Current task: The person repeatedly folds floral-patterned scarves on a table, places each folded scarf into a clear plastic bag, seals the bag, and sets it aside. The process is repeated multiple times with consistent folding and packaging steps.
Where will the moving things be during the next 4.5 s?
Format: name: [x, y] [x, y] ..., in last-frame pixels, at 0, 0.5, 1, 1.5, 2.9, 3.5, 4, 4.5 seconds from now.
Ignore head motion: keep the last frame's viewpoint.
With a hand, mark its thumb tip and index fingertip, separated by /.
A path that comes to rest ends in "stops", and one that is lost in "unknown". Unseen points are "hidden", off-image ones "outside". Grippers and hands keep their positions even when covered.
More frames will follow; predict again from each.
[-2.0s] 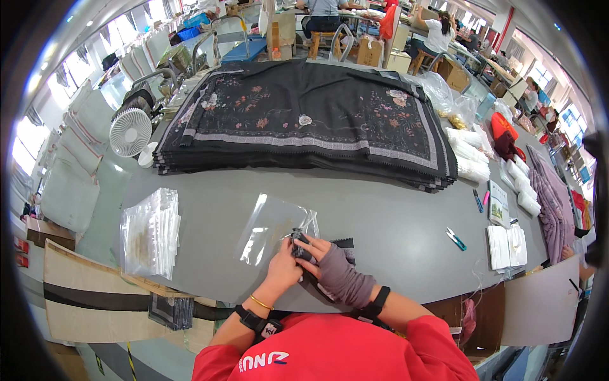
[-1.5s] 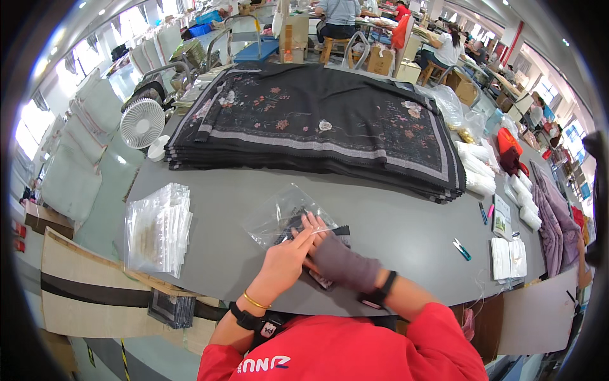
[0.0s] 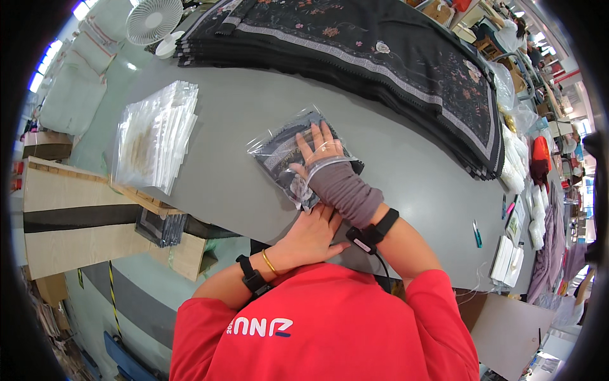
black floral scarf: [300, 162] [297, 158] [301, 160] [307, 162] [309, 161] [305, 176] [190, 235] [139, 232]
clear plastic bag: [297, 154] [296, 154] [302, 157] [310, 163] [309, 161] [305, 176] [193, 233] [139, 232]
left hand: [347, 245]/[339, 208] [348, 243]/[340, 207] [346, 246]/[339, 214] [345, 256]/[342, 230] [292, 221]/[300, 215] [291, 235]/[288, 229] [221, 288]/[225, 250] [147, 242]/[152, 229]
right hand: [295, 168]/[297, 136] [291, 171]/[290, 139] [293, 178]/[292, 148] [281, 174]/[283, 137] [343, 204]/[351, 176] [363, 196]/[361, 187] [219, 218]/[207, 211] [292, 185]/[288, 190]

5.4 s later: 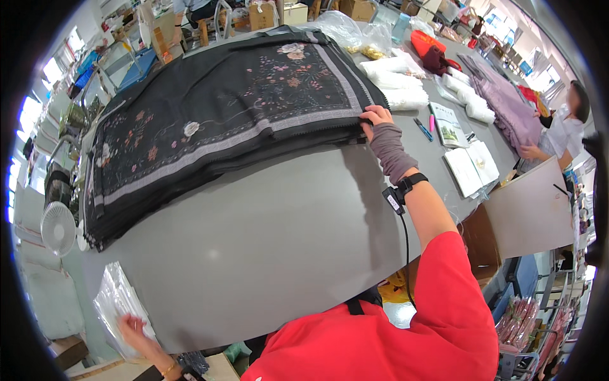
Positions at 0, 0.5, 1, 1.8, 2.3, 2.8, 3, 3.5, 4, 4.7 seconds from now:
black floral scarf: [200, 110] [221, 109] [221, 101] [207, 96] [212, 118] [200, 123] [213, 109] [224, 101] [232, 72] [232, 223]
left hand: [122, 319]/[129, 315] [292, 132]/[300, 145] [294, 151]/[298, 162] [163, 128]/[176, 121] [101, 203]/[102, 201] [142, 148]/[134, 156] [167, 143]/[160, 139] [243, 180]/[225, 154] unknown
right hand: [363, 122]/[363, 115] [369, 73]/[367, 71] [359, 122]/[356, 116] [429, 77]/[425, 71] [458, 122]/[452, 112] [257, 91]/[245, 90] [181, 140]/[173, 141] [210, 23]/[197, 19] outside [415, 21]/[414, 18]

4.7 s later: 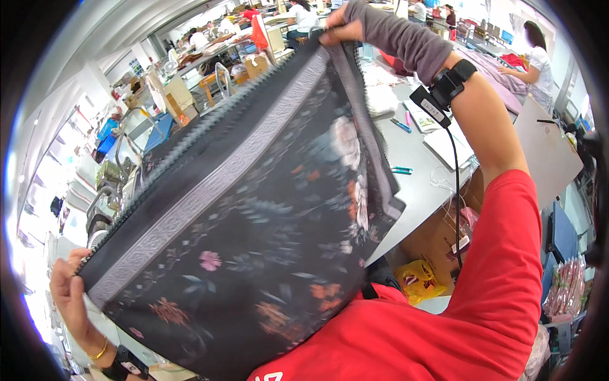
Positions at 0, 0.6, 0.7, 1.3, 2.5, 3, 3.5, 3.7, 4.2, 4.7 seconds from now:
black floral scarf: [252, 224] [116, 189] [103, 175] [218, 224] [271, 262] [278, 256] [271, 236] [270, 234] [266, 233] [285, 222]
left hand: [67, 285]/[68, 270] [36, 256]/[28, 244] [60, 288]/[51, 275] [240, 338]/[237, 327] [194, 343]/[195, 339] [221, 329]/[203, 308] [180, 279]/[184, 284] [190, 264]/[184, 261] [212, 295]/[196, 293] [272, 261]/[264, 236]
right hand: [331, 47]/[333, 44] [170, 72]/[175, 66] [151, 69]/[154, 62] [260, 157]/[255, 153] [384, 220]/[382, 226] [369, 240]/[363, 216] [331, 177]/[335, 177] [313, 179]/[319, 169] [343, 210]/[351, 191] [334, 202]/[328, 204]

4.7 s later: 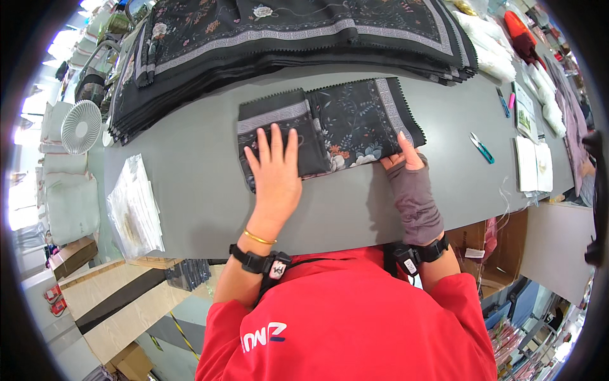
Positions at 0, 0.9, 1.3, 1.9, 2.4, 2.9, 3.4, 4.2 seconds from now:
black floral scarf: [328, 129] [279, 144] [288, 143] [316, 137] [316, 137] [316, 137] [306, 153] [323, 180]
clear plastic bag: hidden hidden hidden hidden hidden [236, 223] [221, 142] [258, 157]
left hand: [287, 170]/[289, 133] [295, 231]/[290, 200] [227, 217]/[223, 207] [140, 211]/[133, 202] [208, 210]/[210, 205] [185, 211]/[187, 196] [283, 181]/[249, 152] [287, 189]/[288, 154]
right hand: [402, 136]/[390, 130] [283, 194]/[262, 165] [269, 163]/[250, 142] [240, 179]/[237, 160] [262, 207]/[252, 200] [301, 227]/[278, 192] [297, 185]/[270, 142] [306, 184]/[297, 158]

